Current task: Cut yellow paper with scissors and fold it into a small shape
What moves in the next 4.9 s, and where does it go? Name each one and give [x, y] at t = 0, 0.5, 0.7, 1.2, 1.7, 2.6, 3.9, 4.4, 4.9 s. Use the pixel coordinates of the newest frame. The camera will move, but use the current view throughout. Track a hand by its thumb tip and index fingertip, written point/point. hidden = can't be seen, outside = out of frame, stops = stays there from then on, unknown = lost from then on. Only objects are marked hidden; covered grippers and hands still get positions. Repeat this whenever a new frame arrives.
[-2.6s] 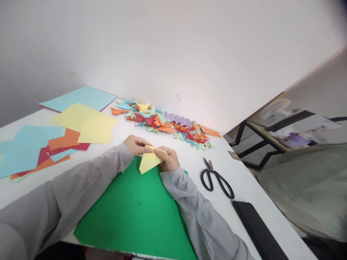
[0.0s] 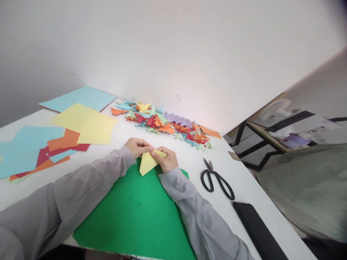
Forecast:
folded yellow paper: [150, 162] [148, 163] [148, 163] [147, 164] [151, 160] [148, 159] [144, 164] stops
left hand: [156, 150]/[151, 148] [157, 150]/[148, 151] [156, 148]/[146, 151] [155, 147]/[144, 152] [156, 144]/[147, 149] [157, 149]/[148, 151] [157, 152]/[147, 153] stops
right hand: [150, 152]/[153, 154] [149, 153]/[152, 156] [148, 154]/[152, 156] [148, 155]/[150, 157] [152, 149]/[155, 154] [151, 150]/[154, 154] [147, 157]/[154, 163] [148, 156]/[148, 162] [148, 156]/[150, 162]

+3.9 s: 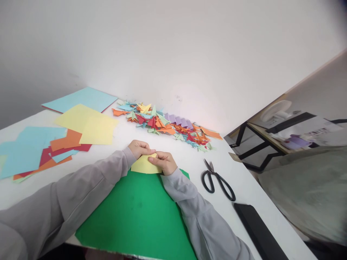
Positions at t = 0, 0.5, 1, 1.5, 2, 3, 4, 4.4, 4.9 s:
right hand: [148, 158]/[155, 164] [149, 156]/[149, 162] [149, 156]/[151, 163] [156, 154]/[157, 160] [160, 150]/[159, 160] [157, 159]/[154, 159] [153, 154]/[155, 160] [150, 155]/[155, 163] [148, 155]/[156, 163]

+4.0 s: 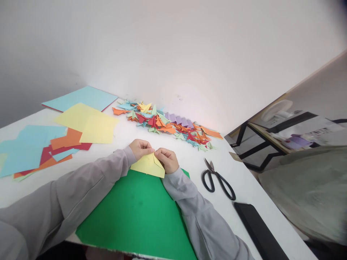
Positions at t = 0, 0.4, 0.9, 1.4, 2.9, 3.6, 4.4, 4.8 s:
folded yellow paper: [149, 165] [146, 161] [144, 161] [145, 160] [155, 160] [156, 162] [159, 140] [159, 141]
left hand: [157, 152]/[151, 153] [156, 147]/[149, 149] [157, 148]/[148, 150] [156, 147]/[148, 149] [158, 149]/[150, 153] [159, 151]/[156, 151] [153, 144]/[153, 147] [153, 148]/[154, 151]
right hand: [154, 153]/[155, 159] [151, 154]/[155, 162] [149, 154]/[156, 162] [149, 155]/[153, 159] [158, 150]/[160, 154] [158, 152]/[158, 153] [159, 148]/[161, 148] [157, 149]/[160, 145]

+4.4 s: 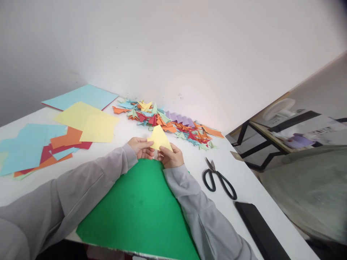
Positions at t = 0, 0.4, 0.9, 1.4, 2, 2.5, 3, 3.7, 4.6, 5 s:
left hand: [154, 143]/[154, 146] [154, 147]/[155, 150] [152, 146]/[155, 148] [153, 146]/[153, 145] [155, 152]/[155, 148] [153, 148]/[155, 146] [154, 150]/[155, 148] [155, 150]/[155, 148] [155, 148]/[156, 152] [155, 150]/[155, 153]
right hand: [159, 147]/[162, 147] [157, 147]/[161, 144] [156, 149]/[162, 146] [155, 150]/[161, 146] [155, 151]/[160, 145] [156, 148]/[161, 147] [156, 149]/[160, 147] [156, 148]/[163, 140] stops

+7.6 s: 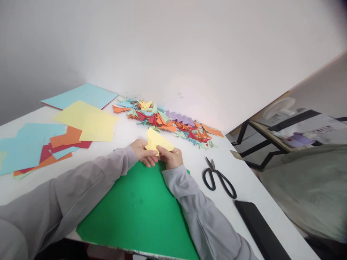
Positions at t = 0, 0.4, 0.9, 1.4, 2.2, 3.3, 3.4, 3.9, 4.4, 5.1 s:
left hand: [161, 154]/[157, 155] [162, 154]/[157, 155] [163, 155]/[157, 155] [164, 158]/[158, 157] [164, 157]/[161, 159] [161, 152]/[159, 157] [162, 150]/[159, 156] [163, 147]/[156, 154] [162, 158]/[160, 160] [164, 157]/[159, 160]
right hand: [157, 146]/[158, 151] [155, 146]/[156, 150] [157, 146]/[159, 149] [156, 147]/[156, 148] [160, 144]/[153, 151] [161, 144]/[162, 161] [160, 144]/[163, 162] [160, 143]/[160, 160] [160, 144]/[161, 163] [163, 142]/[160, 163]

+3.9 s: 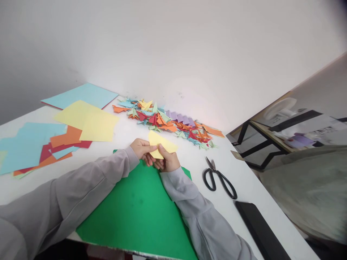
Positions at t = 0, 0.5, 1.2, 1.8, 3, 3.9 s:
left hand: [163, 147]/[156, 154] [162, 158]/[161, 160] [164, 158]/[160, 160] [162, 144]/[154, 151] [162, 146]/[154, 152] [163, 150]/[156, 151]

